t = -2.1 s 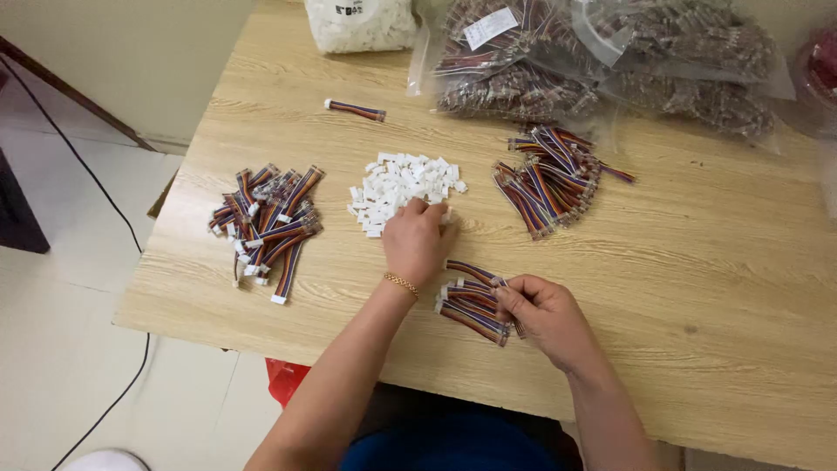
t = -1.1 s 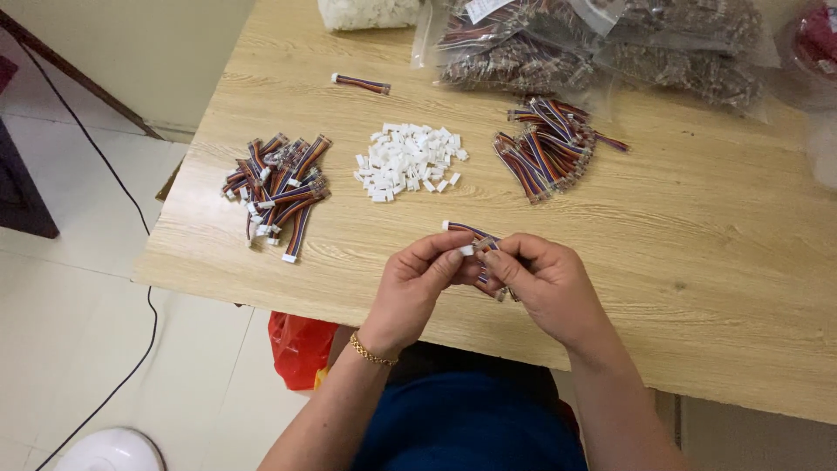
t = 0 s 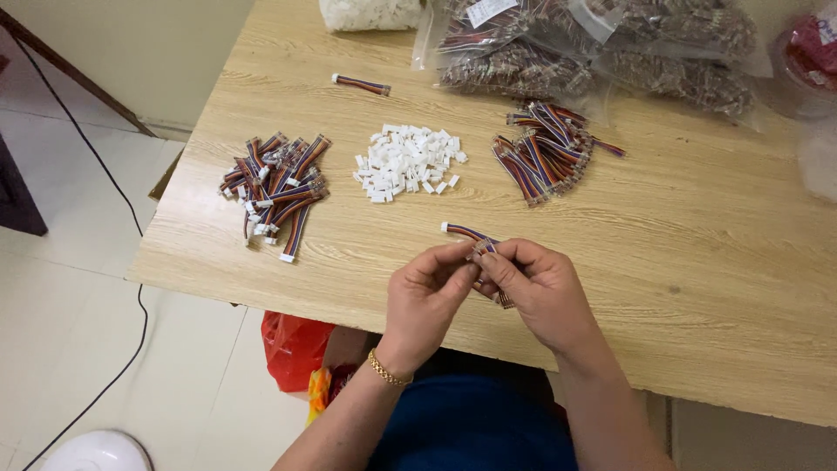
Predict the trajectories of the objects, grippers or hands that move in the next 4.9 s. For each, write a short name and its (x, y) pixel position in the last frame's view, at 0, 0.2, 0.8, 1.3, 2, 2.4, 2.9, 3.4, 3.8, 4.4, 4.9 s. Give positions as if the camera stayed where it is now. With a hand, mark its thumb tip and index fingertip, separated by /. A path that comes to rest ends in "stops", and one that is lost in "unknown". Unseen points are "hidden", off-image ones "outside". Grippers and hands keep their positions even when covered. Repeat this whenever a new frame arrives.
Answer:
short multicolored ribbon cable: (490, 268) (489, 269) (483, 275) (482, 274) (480, 274) (480, 272) (478, 273) (474, 269) stops
left hand: (476, 269)/(473, 246) (466, 262)/(472, 248) (452, 265)/(465, 244) (457, 265)/(472, 247) (455, 267)/(470, 249) (456, 266)/(470, 247) (458, 268)/(467, 249) (455, 268)/(462, 248) (452, 266)/(460, 248) stops
right hand: (479, 257)/(475, 269) (479, 258)/(476, 270) (479, 285)/(482, 295) (478, 283)/(482, 293) (476, 286)/(477, 292) (476, 282)/(478, 291) (480, 282)/(482, 291) (477, 282)/(477, 286) (475, 278)/(476, 284) stops

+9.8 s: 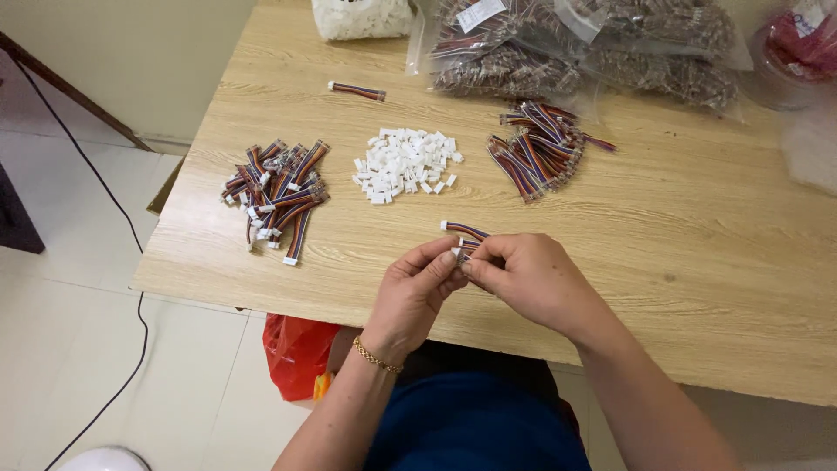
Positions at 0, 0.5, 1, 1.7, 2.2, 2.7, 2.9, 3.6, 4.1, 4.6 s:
right hand: (475, 269)/(473, 274) (472, 264)/(472, 272) (466, 264)/(465, 270) (470, 253)/(469, 256) (465, 245)/(469, 245) (469, 253)/(473, 254) (468, 254)/(474, 256) (470, 255)/(476, 256) (466, 259)/(470, 252) (472, 250)/(474, 258)

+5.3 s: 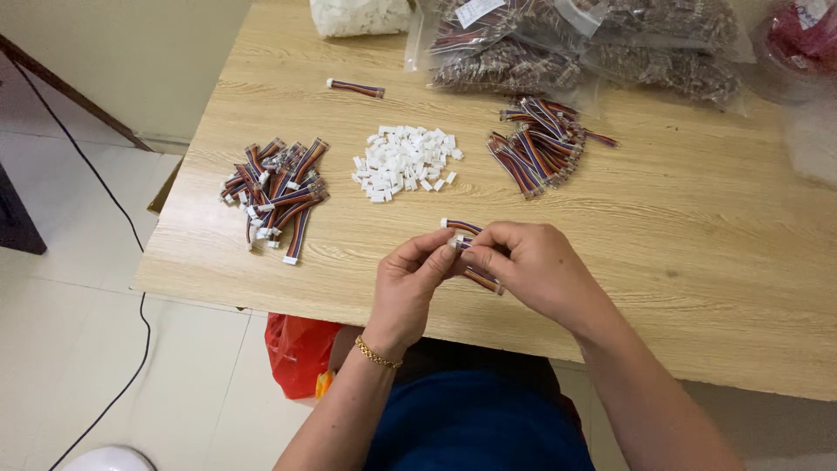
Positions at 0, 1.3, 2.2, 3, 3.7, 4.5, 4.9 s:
small white connector housing: (455, 242) (455, 242) (456, 242) (453, 242) (465, 245) (459, 230) (463, 225)
left hand: (449, 250)/(450, 232) (451, 250)/(452, 229) (452, 248)/(453, 230) (450, 247)/(453, 228) (459, 246)/(463, 236) (457, 228)/(463, 221) (459, 222)/(462, 217)
right hand: (473, 256)/(471, 261) (469, 256)/(469, 253) (472, 258)/(476, 268) (473, 249)/(468, 261) (479, 253)/(476, 255) (477, 231)/(479, 245) (477, 223)/(473, 231)

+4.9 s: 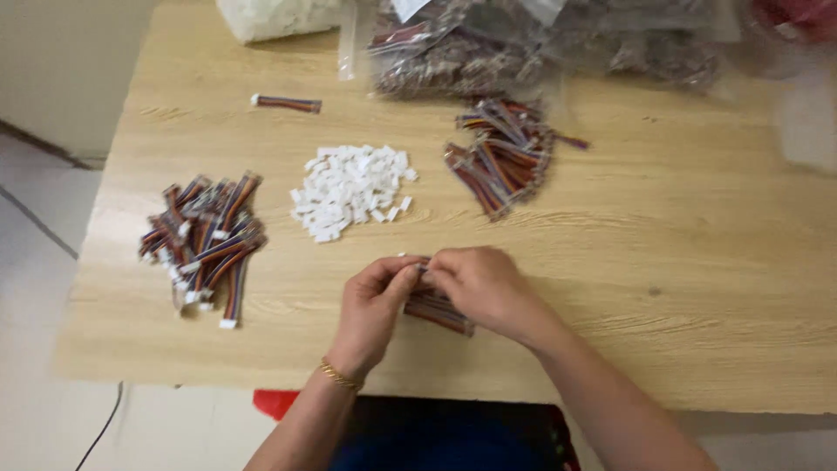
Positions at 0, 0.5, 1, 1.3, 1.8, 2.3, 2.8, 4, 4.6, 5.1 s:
short multicolored ribbon cable: (442, 273) (462, 290) stops
short multicolored ribbon cable: hidden (501, 181) (463, 210) (464, 257) (465, 238) (473, 241) (465, 272) (460, 281) (458, 280) (469, 249)
left hand: (413, 267)/(418, 259) (414, 272)/(409, 247) (444, 248)/(447, 224) (454, 253)/(454, 246) (439, 262)/(448, 266) (437, 267)/(443, 278) (454, 279)/(451, 284) (450, 282)/(445, 286) (449, 282)/(444, 288) (407, 206)/(403, 204)
right hand: (432, 270)/(430, 277) (501, 190)/(516, 186) (488, 216)/(491, 196) (482, 232)/(468, 222) (492, 207)/(491, 221) (511, 208)/(508, 219) (471, 275)/(471, 267) (468, 286)/(465, 297) (462, 287)/(461, 298) (452, 240)/(454, 250)

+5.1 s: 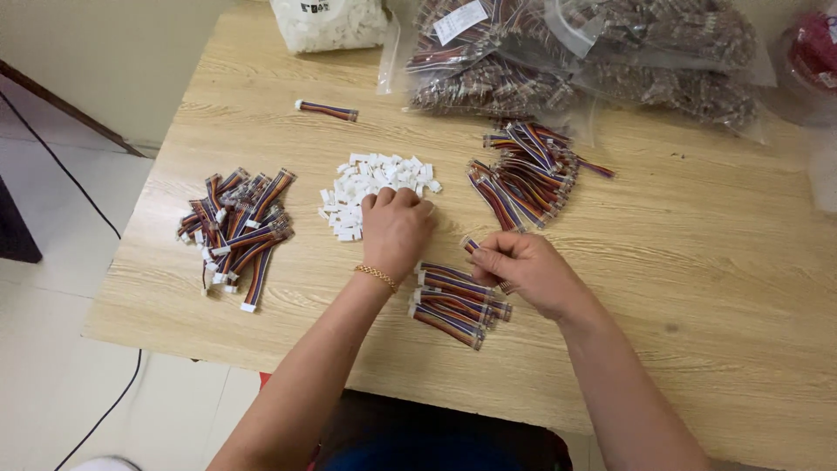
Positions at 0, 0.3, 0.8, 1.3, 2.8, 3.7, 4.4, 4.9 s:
short multicolored ribbon cable: (488, 263) (492, 265) (484, 290) (475, 304) (471, 317) stops
small white connector housing: hidden hidden (444, 268) (433, 291) (448, 302) stops
left hand: (432, 217)/(427, 213) (434, 217)/(429, 219) (449, 275)/(449, 255) (434, 294)/(438, 281) (438, 305)/(455, 284) (441, 306)/(454, 284) stops
right hand: (471, 252)/(473, 262) (478, 253)/(479, 263) (472, 284)/(473, 298) (459, 295)/(462, 310) (468, 320)/(471, 333) (470, 318)/(472, 333) (471, 323)/(472, 341) (474, 320)/(478, 339)

